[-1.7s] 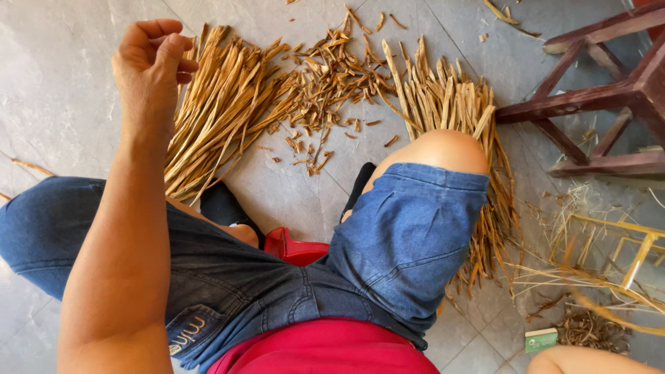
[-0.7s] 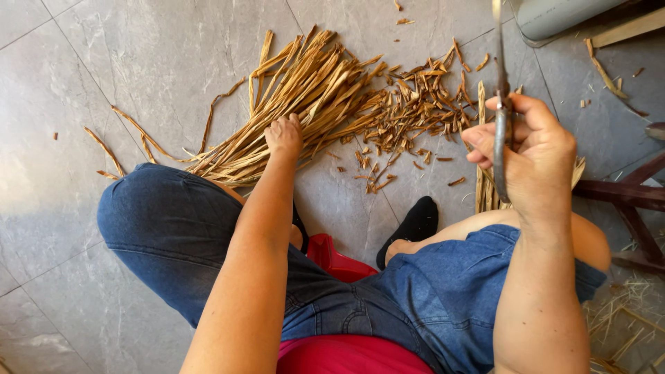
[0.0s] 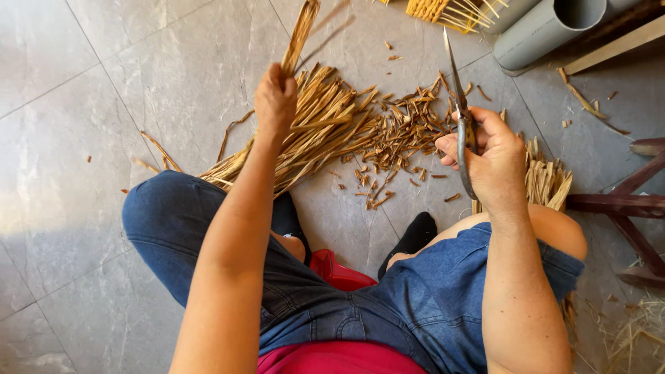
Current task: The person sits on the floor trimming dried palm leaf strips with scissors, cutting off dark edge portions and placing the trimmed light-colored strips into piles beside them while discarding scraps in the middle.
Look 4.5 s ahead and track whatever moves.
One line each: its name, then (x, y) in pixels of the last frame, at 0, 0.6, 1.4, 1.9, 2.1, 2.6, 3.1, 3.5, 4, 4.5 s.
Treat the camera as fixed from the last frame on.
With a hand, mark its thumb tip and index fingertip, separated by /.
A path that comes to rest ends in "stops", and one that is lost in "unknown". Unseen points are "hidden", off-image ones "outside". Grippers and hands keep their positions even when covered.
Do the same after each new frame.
large metal scissors: (461, 114) (444, 116) (525, 105) (500, 107) (475, 111) (490, 109) (503, 131) (489, 131) (502, 129) (496, 123)
bunch of dried palm leaf strips: (283, 78) (214, 48) (398, 136) (395, 117) (407, 120) (389, 111) (327, 69) (362, 90) (222, 34) (417, 141)
left hand: (294, 66)/(287, 66) (240, 34)/(242, 17) (406, 152)/(413, 152) (405, 128)/(391, 124) (415, 130)/(398, 126) (404, 123)/(405, 119) (348, 74)/(352, 71) (377, 90)/(377, 91) (251, 26)/(251, 15) (428, 152)/(427, 154)
right hand: (442, 140)/(455, 116) (430, 140)/(437, 118) (464, 130)/(488, 105) (446, 133)/(470, 113) (432, 139)/(451, 116) (451, 137)/(469, 113) (472, 155)/(483, 126) (445, 155)/(468, 127) (478, 151)/(501, 124) (458, 149)/(475, 120)

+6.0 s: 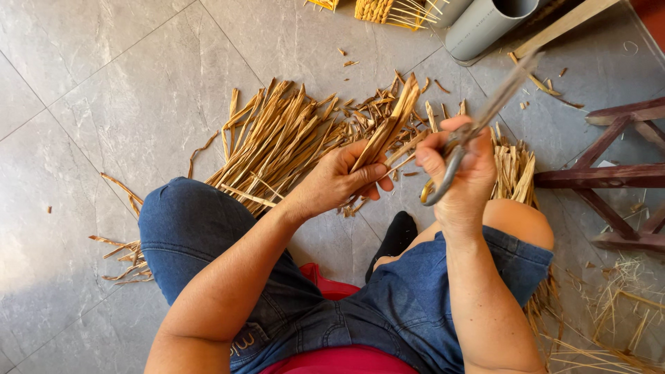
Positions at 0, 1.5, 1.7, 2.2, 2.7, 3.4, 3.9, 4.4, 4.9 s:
large metal scissors: (468, 133) (450, 129) (426, 130) (384, 140) (386, 146) (443, 142) (450, 127) (467, 121) (443, 133)
bunch of dried palm leaf strips: (374, 151) (371, 152) (349, 137) (340, 130) (340, 130) (366, 142) (383, 148) (332, 133) (361, 147)
left hand: (384, 167)/(387, 168) (388, 161)/(390, 158) (373, 140)/(375, 138) (364, 130)/(366, 128) (362, 130)/(363, 130) (377, 144)/(371, 145) (392, 169)/(390, 143) (353, 123)/(350, 127) (384, 156)/(385, 152)
right hand: (418, 150)/(447, 125) (405, 154)/(428, 125) (385, 165)/(420, 118) (357, 179)/(386, 133) (366, 174)/(379, 146) (392, 156)/(419, 131) (402, 149)/(423, 124) (417, 151)/(436, 119) (395, 153)/(423, 123)

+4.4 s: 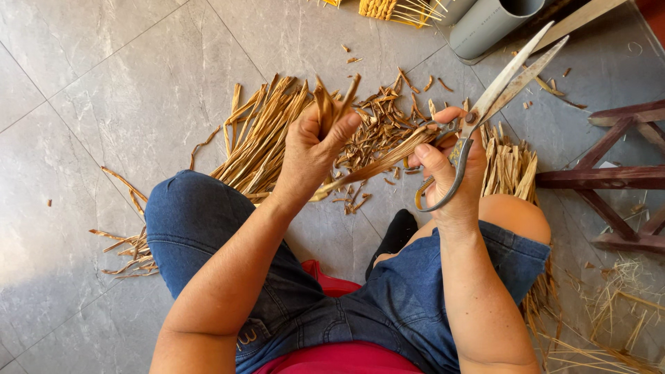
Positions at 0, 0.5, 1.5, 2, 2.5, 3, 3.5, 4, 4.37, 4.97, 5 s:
large metal scissors: (471, 119) (447, 131) (438, 143) (455, 132) (459, 126) (393, 150) (384, 148) (415, 133) (415, 137) (392, 147) (394, 146)
bunch of dried palm leaf strips: (335, 130) (364, 144) (375, 148) (370, 145) (371, 145) (336, 125) stops
left hand: (356, 120)/(353, 124) (387, 154)/(388, 149) (384, 157)/(377, 152) (382, 151)/(381, 147) (390, 156)/(391, 146) (357, 122)/(358, 114) (365, 127)/(366, 120) (366, 132)/(369, 130) (360, 128)/(367, 127) (358, 129)/(362, 131) (358, 130)/(362, 131)
right hand: (420, 148)/(440, 117) (398, 151)/(427, 121) (400, 156)/(422, 135) (405, 155)/(428, 127) (411, 152)/(433, 123) (363, 177)/(385, 134) (358, 173)/(379, 145) (380, 155)/(395, 140) (385, 166)/(398, 132) (373, 180)/(380, 153) (376, 178)/(382, 153)

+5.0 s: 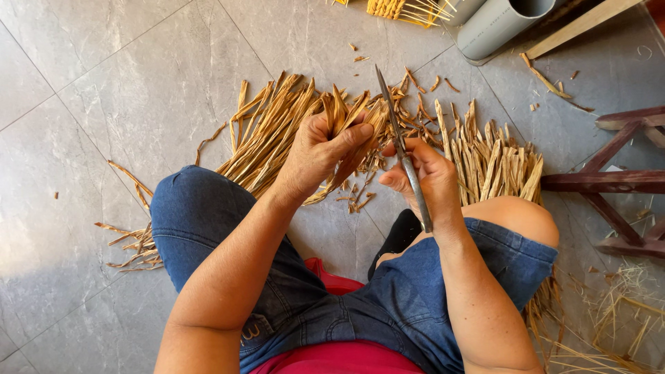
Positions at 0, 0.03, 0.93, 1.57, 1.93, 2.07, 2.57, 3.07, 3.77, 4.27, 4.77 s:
large metal scissors: (400, 145) (402, 145) (399, 126) (593, 161) (591, 152) (590, 149) (587, 138) (584, 129) (417, 98) (407, 99) (407, 92)
bunch of dried palm leaf strips: (349, 125) (350, 124) (374, 134) (466, 144) (528, 174) (555, 191) outside hidden hidden hidden hidden
left hand: (366, 127)/(370, 129) (366, 128)/(370, 129) (380, 130)/(392, 104) (384, 168)/(383, 154) (366, 153)/(373, 135) (363, 155)/(366, 125) (338, 130)/(338, 104) (275, 86)/(271, 77) (277, 147)/(273, 146) (281, 154)/(278, 150) (279, 103)/(271, 96)
right hand: (380, 179)/(388, 151) (383, 177)/(389, 152) (368, 155)/(388, 123) (572, 129)/(591, 118) unknown

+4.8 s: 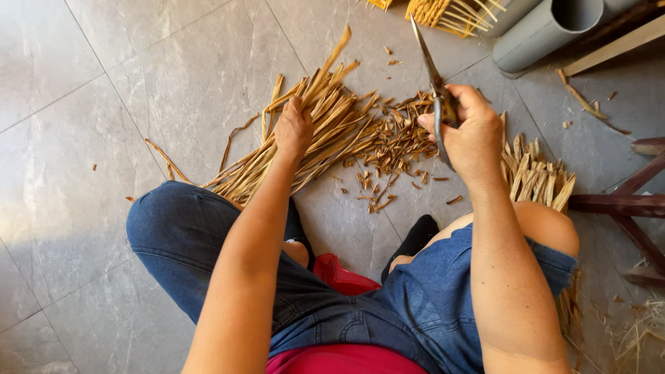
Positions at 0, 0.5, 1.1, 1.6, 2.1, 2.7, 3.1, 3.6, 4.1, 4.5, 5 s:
large metal scissors: (439, 96) (462, 77) (434, 105) (418, 115) (440, 120) (426, 131) (431, 129) (436, 135) (437, 133) (501, 108) (516, 101)
bunch of dried palm leaf strips: (303, 104) (398, 126) (397, 109) (388, 119) (361, 94) (354, 91) (357, 96) (352, 91) (351, 94) (389, 121) (415, 131)
left hand: (311, 99)/(304, 92) (389, 153)/(385, 141) (395, 113)/(399, 112) (407, 123)/(416, 119) (376, 87)/(393, 91) (372, 91)/(380, 91) (377, 96)/(390, 87) (376, 97)/(381, 108) (372, 101)/(375, 109) (403, 133)/(407, 133) (419, 144)/(415, 138)
right hand: (422, 117)/(439, 95) (426, 96)/(431, 80) (398, 136)/(412, 112) (392, 146)/(400, 122) (417, 158)/(434, 112) (413, 173)/(431, 127) (416, 167)/(429, 126) (418, 166)/(428, 135) (422, 164)/(430, 140) (449, 132)/(477, 103) (458, 123)/(482, 98)

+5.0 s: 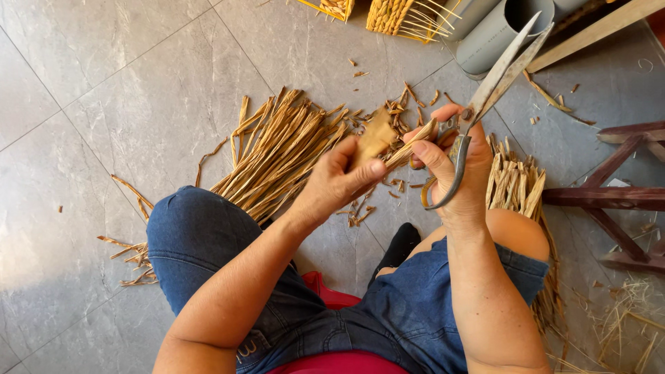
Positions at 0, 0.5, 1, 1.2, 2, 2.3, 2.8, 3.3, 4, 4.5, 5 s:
large metal scissors: (469, 116) (429, 136) (369, 138) (361, 139) (359, 140) (359, 141) (397, 120) (398, 120) (449, 129) (540, 164) (614, 192)
bunch of dried palm leaf strips: (376, 151) (362, 152) (320, 127) (319, 128) (320, 129) (319, 130) (327, 135) (350, 144) (423, 128) (655, 268) hidden
left hand: (381, 164)/(379, 156) (380, 158)/(382, 153) (336, 120)/(336, 109) (337, 121)/(335, 109) (335, 121)/(332, 111) (336, 119)/(333, 106) (347, 126)/(350, 115) (381, 148)/(383, 127) (356, 119)/(352, 83) (305, 109)/(307, 96) (295, 127)/(294, 120)
right hand: (416, 142)/(437, 115) (389, 152)/(410, 124) (350, 181)/(377, 131) (348, 183)/(372, 135) (349, 181)/(372, 138) (356, 182)/(371, 141) (365, 158)/(380, 128) (371, 153)/(383, 129) (421, 135)/(447, 114) (583, 242)/(612, 221) (585, 209)/(617, 196)

